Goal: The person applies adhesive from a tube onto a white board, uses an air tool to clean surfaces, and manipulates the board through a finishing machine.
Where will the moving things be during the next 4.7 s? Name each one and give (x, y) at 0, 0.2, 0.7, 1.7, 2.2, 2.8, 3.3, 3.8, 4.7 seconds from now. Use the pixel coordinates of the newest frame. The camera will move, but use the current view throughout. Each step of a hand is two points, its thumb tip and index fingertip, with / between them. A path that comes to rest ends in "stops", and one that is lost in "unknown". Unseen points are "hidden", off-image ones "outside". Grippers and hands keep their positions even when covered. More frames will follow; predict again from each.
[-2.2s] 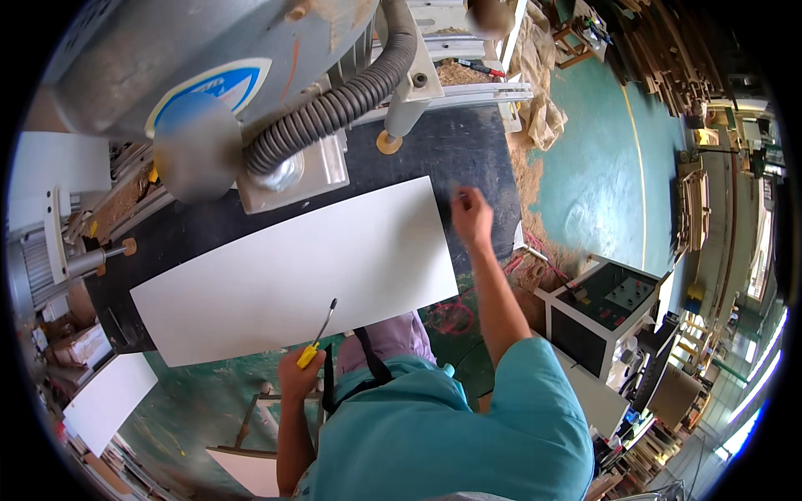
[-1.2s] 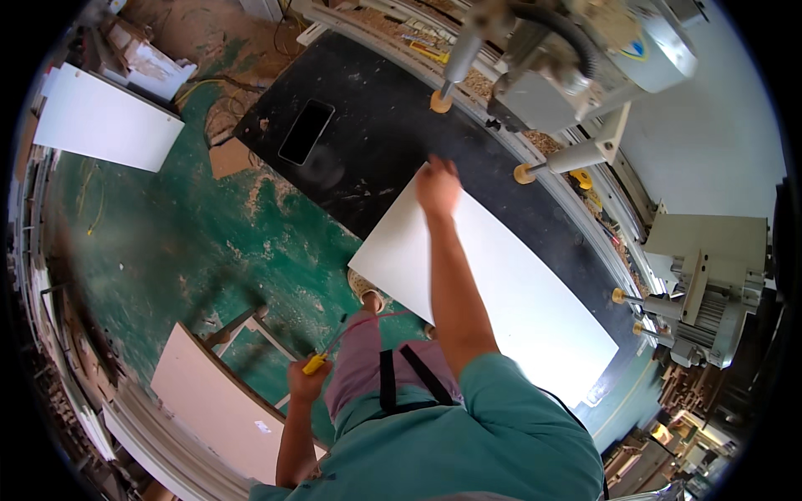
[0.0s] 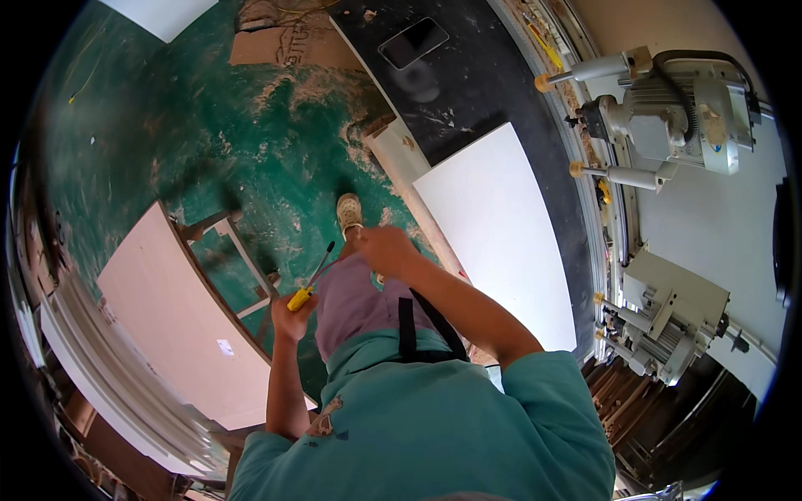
long white board: (508, 232) (508, 232) (508, 232) (508, 232) (508, 232) (508, 232) (508, 232) (455, 251) (529, 231)
yellow air blow gun with pink hose: (299, 298) (310, 322) (355, 392) (441, 414) (416, 409) (473, 392) (543, 373) (517, 421) (456, 448)
left hand: (314, 296)/(309, 301) (324, 319)/(320, 324) (366, 387)/(364, 391) (451, 415)/(442, 414) (425, 407)/(415, 410) (486, 397)/(486, 381) (508, 310)/(521, 297) (446, 178)/(452, 157) (559, 306)/(571, 308)
right hand: (375, 238)/(375, 234) (441, 171)/(432, 160) (441, 238)/(445, 233) (532, 386)/(534, 383) (550, 375)/(552, 372) (661, 365)/(670, 364) (543, 377)/(540, 369) (511, 417)/(514, 418) (454, 453)/(469, 444)

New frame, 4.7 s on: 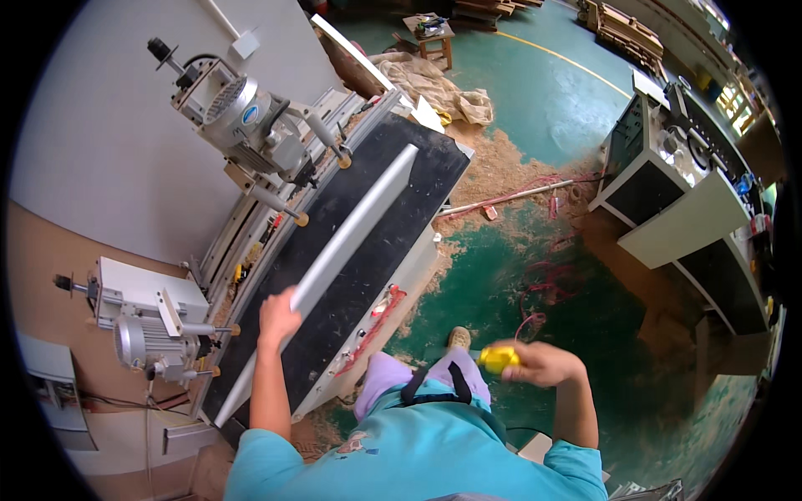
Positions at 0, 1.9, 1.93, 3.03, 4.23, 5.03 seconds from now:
long white board: (336, 257) (342, 301) (341, 299) (319, 290) (280, 307) (280, 307)
yellow air blow gun with pink hose: (499, 359) (443, 212) (437, 209) (374, 280) (280, 331) (280, 331)
yellow tape measure: (238, 269) (238, 269) (238, 269) (238, 269) (275, 320) (281, 335)
left hand: (308, 302)/(307, 278) (316, 405)/(307, 395) (313, 399)/(305, 389) (303, 348)/(311, 362) (272, 332)/(274, 322) (279, 343)/(278, 340)
right hand: (509, 358)/(500, 330) (430, 219)/(434, 203) (422, 214)/(427, 197) (370, 287)/(364, 260) (267, 329)/(269, 320) (275, 345)/(252, 343)

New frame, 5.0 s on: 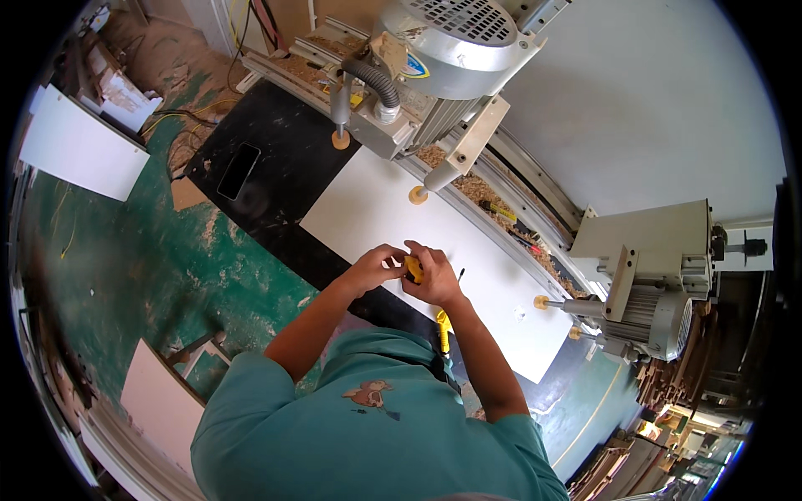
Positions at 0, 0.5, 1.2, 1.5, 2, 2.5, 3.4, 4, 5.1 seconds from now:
long white board: (451, 261) (451, 261) (451, 261) (451, 261) (459, 275) (458, 278) (466, 282) (466, 281) (474, 292)
yellow air blow gun with pink hose: (444, 326) (444, 326) (444, 326) (444, 326) (462, 321) (513, 462) outside (479, 496) outside
yellow tape measure: (414, 267) (501, 249) (515, 259) (519, 255) (529, 230) stops
left hand: (405, 269)/(405, 258) (273, 73)/(270, 71) (385, 86)/(397, 93) (393, 89)/(403, 93) (390, 283)/(396, 268) (405, 287)/(415, 267) (409, 282)/(414, 272) (426, 302)/(448, 276) (464, 355)/(493, 344)
right hand: (408, 277)/(410, 242) (487, 241)/(489, 245) (506, 250)/(508, 254) (509, 245)/(513, 247) (437, 321)/(472, 296) (497, 452)/(495, 450) outside (457, 482)/(468, 481) outside

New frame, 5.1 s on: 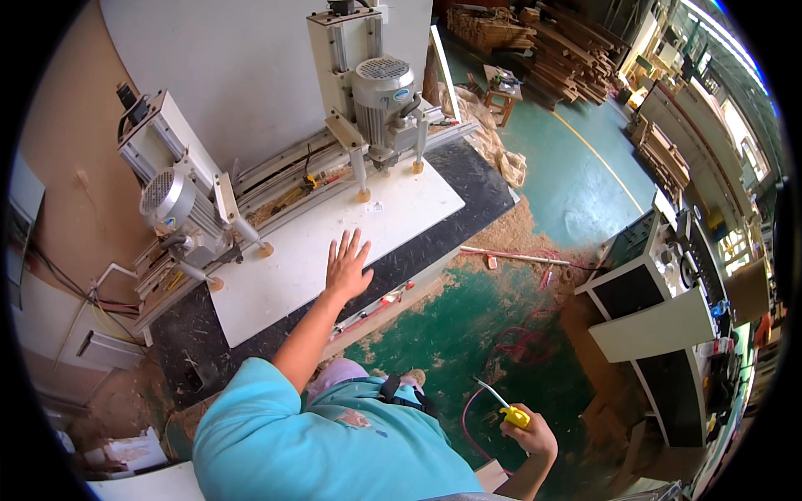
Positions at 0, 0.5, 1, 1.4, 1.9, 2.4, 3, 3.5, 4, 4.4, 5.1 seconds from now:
long white board: (341, 244) (341, 244) (327, 251) (348, 280) (356, 271) (335, 251) (364, 306) (375, 285) (358, 293) (309, 364) (242, 424)
yellow air blow gun with pink hose: (515, 416) (552, 330) (430, 412) (416, 405) (508, 301) (525, 235) (548, 265) (496, 195) hidden hidden hidden
left hand: (371, 270)/(368, 242) (261, 350)/(242, 336) (244, 333)/(230, 327) (297, 371)/(275, 364) (329, 345)/(327, 324) (241, 317)/(248, 306) (328, 390)/(331, 368) (315, 388)/(294, 398) (329, 373)/(336, 377) (319, 415)/(319, 403) (266, 460)/(263, 443)
right hand: (504, 423)/(508, 410) (541, 332)/(553, 328) (414, 432)/(409, 414) (407, 418)/(407, 405) (483, 322)/(493, 311) (514, 243)/(520, 247) (539, 271)/(548, 277) (491, 204)/(503, 207) (420, 177)/(425, 170) (286, 316)/(278, 304) (222, 432)/(219, 426)

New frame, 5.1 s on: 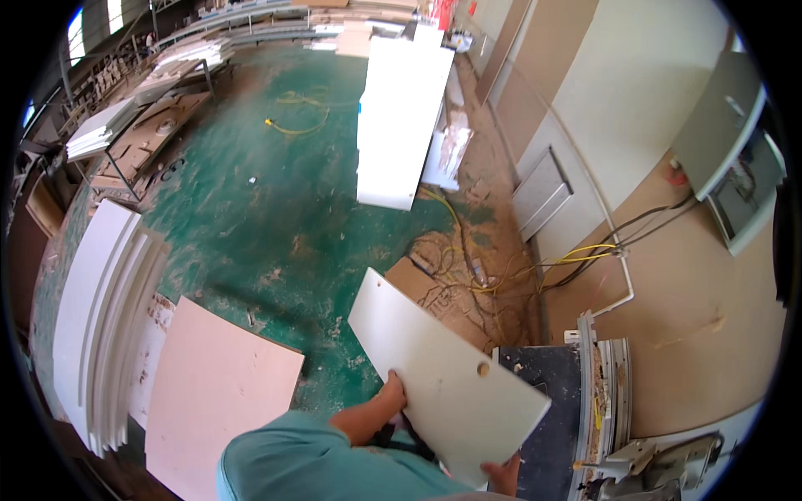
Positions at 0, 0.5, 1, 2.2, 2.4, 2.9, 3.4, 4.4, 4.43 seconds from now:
long white board: (445, 382) (375, 241) (388, 156) (383, 130) (387, 132) (397, 136) (391, 126) stops
left hand: (393, 368)/(409, 374) (353, 243)/(368, 239) (370, 155)/(382, 160) (379, 127)/(388, 134) (376, 132)/(387, 134) (369, 118)/(370, 129) (368, 111)/(368, 124) (374, 119)/(372, 123) (374, 118)/(372, 123)
right hand: (484, 455)/(486, 439) (395, 215)/(374, 195) (409, 152)/(389, 145) (411, 120)/(404, 123) (406, 117)/(401, 118) (410, 124)/(405, 124) (418, 119)/(415, 115) stops

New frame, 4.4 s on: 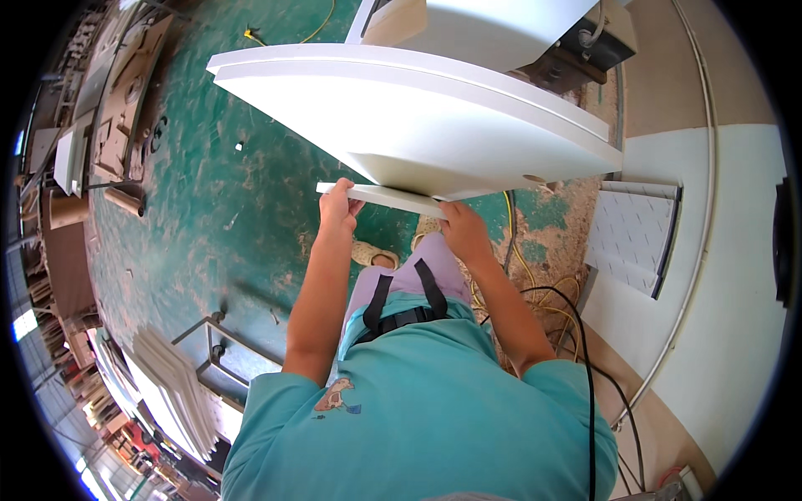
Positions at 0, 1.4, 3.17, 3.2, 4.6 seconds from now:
long white board: (391, 199) (389, 179) hidden hidden hidden
left hand: (349, 180)/(349, 182) (335, 160)/(359, 168) (372, 399)/(371, 398) (380, 403)/(380, 401) (391, 459)/(394, 455)
right hand: (442, 220)/(443, 206) (474, 277)/(471, 276) (360, 230)/(361, 229) (340, 247)/(339, 245) (298, 442)/(286, 440)

